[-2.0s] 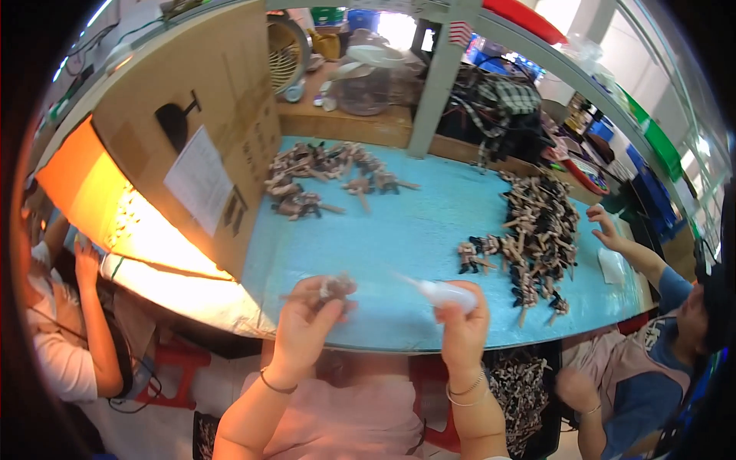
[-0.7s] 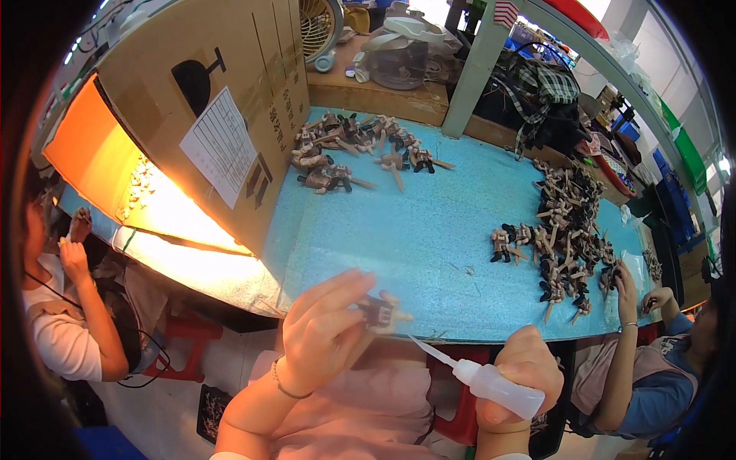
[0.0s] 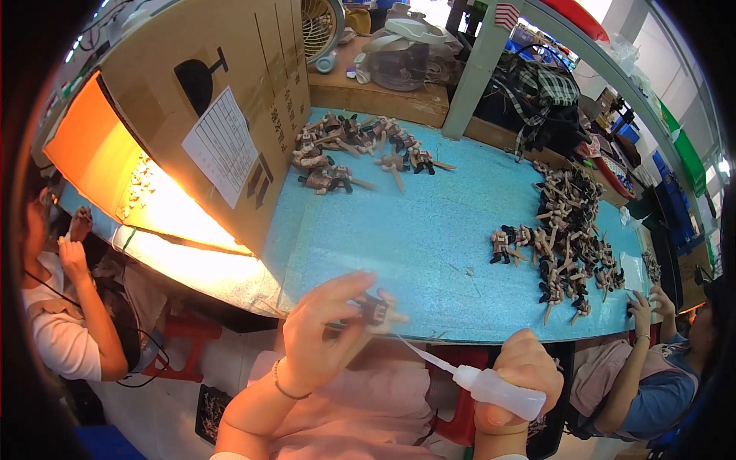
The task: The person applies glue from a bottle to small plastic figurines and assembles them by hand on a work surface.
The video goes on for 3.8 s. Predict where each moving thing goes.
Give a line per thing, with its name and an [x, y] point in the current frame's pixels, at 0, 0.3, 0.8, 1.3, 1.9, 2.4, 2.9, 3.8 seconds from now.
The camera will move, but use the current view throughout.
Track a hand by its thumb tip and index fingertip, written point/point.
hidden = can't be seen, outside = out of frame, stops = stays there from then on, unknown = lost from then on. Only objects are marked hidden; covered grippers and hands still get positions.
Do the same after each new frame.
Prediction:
translucent glue bottle with needle nozzle: [501, 391] [505, 386] [503, 386] [512, 370] [504, 370] [474, 196] [477, 167] hidden
brown and black plastic figurine with sword: [371, 310] [366, 310] [366, 311] [364, 312] [364, 313] [330, 313] [240, 318] [176, 351]
left hand: [358, 316]/[352, 308] [369, 319]/[350, 304] [371, 322]/[349, 307] [371, 325]/[350, 306] [370, 326]/[349, 308] [335, 321]/[315, 303] [258, 328]/[231, 316] [181, 356]/[168, 349]
right hand: [463, 430]/[491, 376] [480, 434]/[506, 369] [473, 430]/[498, 369] [497, 419]/[515, 352] [486, 414]/[514, 350] [473, 202]/[476, 195] [480, 164]/[506, 146] [239, 146]/[243, 139]

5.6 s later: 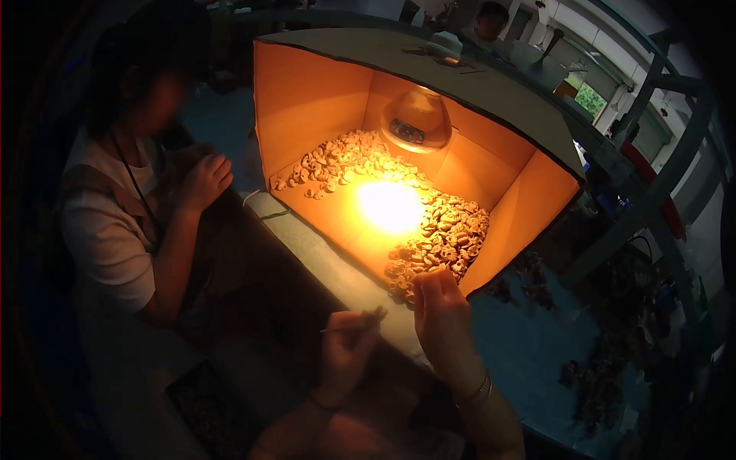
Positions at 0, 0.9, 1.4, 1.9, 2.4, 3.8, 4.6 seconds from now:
brown and black plastic figurine with sword: [368, 320] [366, 327] [364, 325] [410, 358] [430, 373] [484, 396] [486, 391]
small beige plastic figurine part: [437, 270] hidden hidden [473, 338] hidden [500, 393] [489, 380]
left hand: [374, 328]/[365, 319] [369, 335]/[361, 325] [371, 334]/[362, 325] [412, 369]/[406, 354] [432, 383]/[427, 367] [484, 411]/[482, 394] [480, 399]/[475, 386]
right hand: [420, 292]/[419, 285] [394, 245]/[396, 230] [460, 346]/[463, 326] [496, 378]/[498, 379] [474, 341]/[480, 336] [503, 400]/[514, 390] [499, 396]/[510, 386]

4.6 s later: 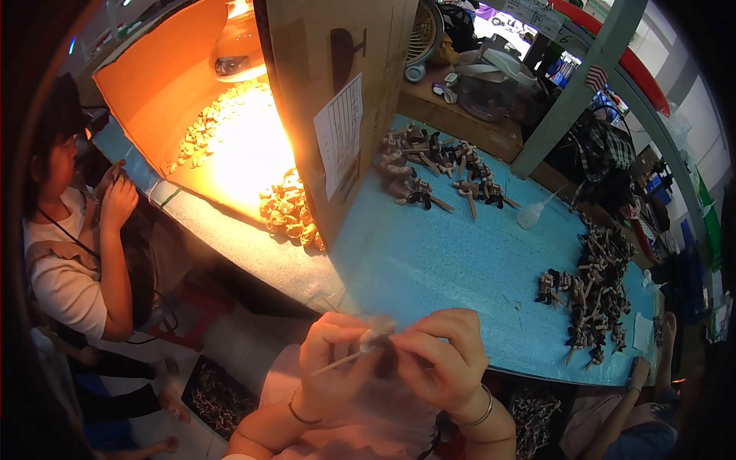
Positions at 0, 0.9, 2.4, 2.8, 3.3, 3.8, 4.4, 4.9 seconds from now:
brown and black plastic figurine with sword: [377, 343] [377, 322] [435, 353] [431, 351] [431, 343] [424, 346] [426, 365] [398, 374]
small beige plastic figurine part: [382, 325] [380, 307] hidden hidden hidden hidden hidden hidden
left hand: [382, 351]/[361, 335] [383, 332]/[367, 323] [407, 342]/[410, 321] [398, 348]/[407, 326] [409, 371]/[403, 320] [414, 380]/[400, 318] [413, 406]/[407, 339] [386, 396]/[384, 357]
right hand: [401, 348]/[402, 336] [390, 348]/[393, 310] [416, 397]/[443, 321] [416, 396]/[433, 319] [415, 381]/[425, 309] [421, 376]/[431, 317] [420, 399]/[430, 336] [400, 395]/[412, 358]

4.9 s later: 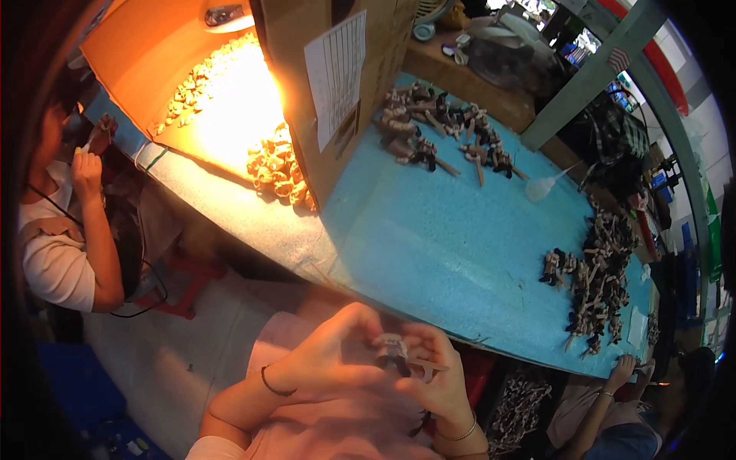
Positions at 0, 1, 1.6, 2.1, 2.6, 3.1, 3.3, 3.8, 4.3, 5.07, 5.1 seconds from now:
brown and black plastic figurine with sword: [392, 353] [396, 340] [400, 339] hidden hidden hidden hidden hidden hidden hidden hidden
left hand: [378, 378]/[377, 332] [388, 354]/[392, 348] [403, 356]/[394, 333] [415, 351]/[401, 348] [416, 345]/[400, 343] [415, 347]/[401, 347] [415, 345]/[402, 347] stops
right hand: [393, 376]/[407, 334] [411, 344]/[383, 344] [418, 346]/[390, 346] [432, 344]/[407, 341] [433, 340]/[405, 342] [435, 334]/[411, 336] [436, 329]/[411, 327] [432, 331]/[409, 332] [434, 331]/[410, 333] [440, 331]/[414, 330] [441, 331]/[414, 330]

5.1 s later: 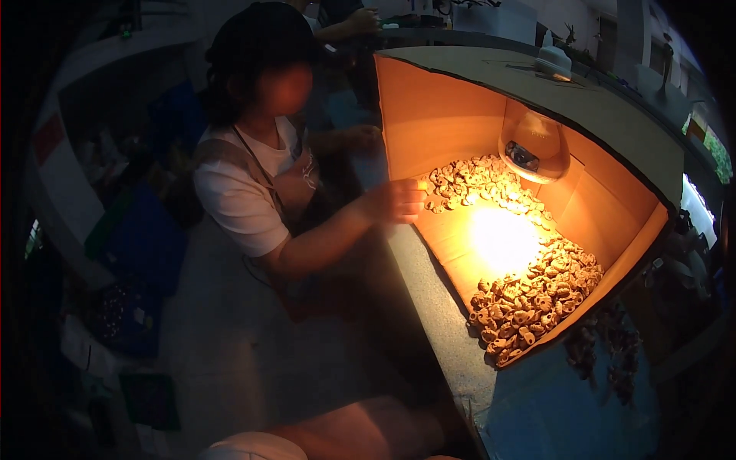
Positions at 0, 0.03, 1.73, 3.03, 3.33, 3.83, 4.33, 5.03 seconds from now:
brown and black plastic figurine with sword: hidden hidden outside outside outside outside outside [626, 347]
left hand: outside outside outside outside outside outside outside [561, 400]/[570, 387]

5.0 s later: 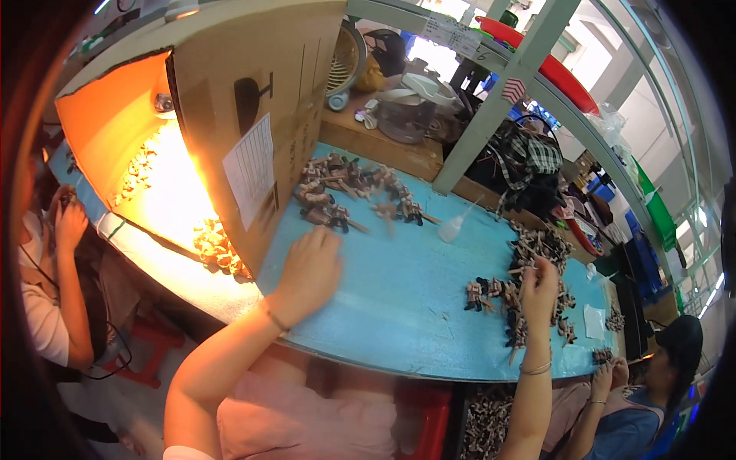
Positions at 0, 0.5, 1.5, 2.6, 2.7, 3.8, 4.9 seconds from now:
translucent glue bottle with needle nozzle: [451, 228] [466, 229] [421, 424] [408, 422] [410, 423] [408, 422] [420, 414]
brown and black plastic figurine with sword: [328, 216] [340, 221] [301, 352] [293, 351] [293, 352] [284, 351] [280, 358]
left hand: [343, 261]/[340, 245] [348, 232]/[337, 218] [307, 355]/[284, 349] [299, 355]/[279, 350] [297, 354]/[276, 349] [300, 369]/[274, 347] [298, 376]/[272, 352]
right hand: [530, 269]/[536, 259] [451, 231]/[461, 220] [418, 454]/[452, 396] [403, 447]/[430, 393] [405, 446]/[433, 393] [413, 453]/[438, 393] [432, 442]/[455, 383]

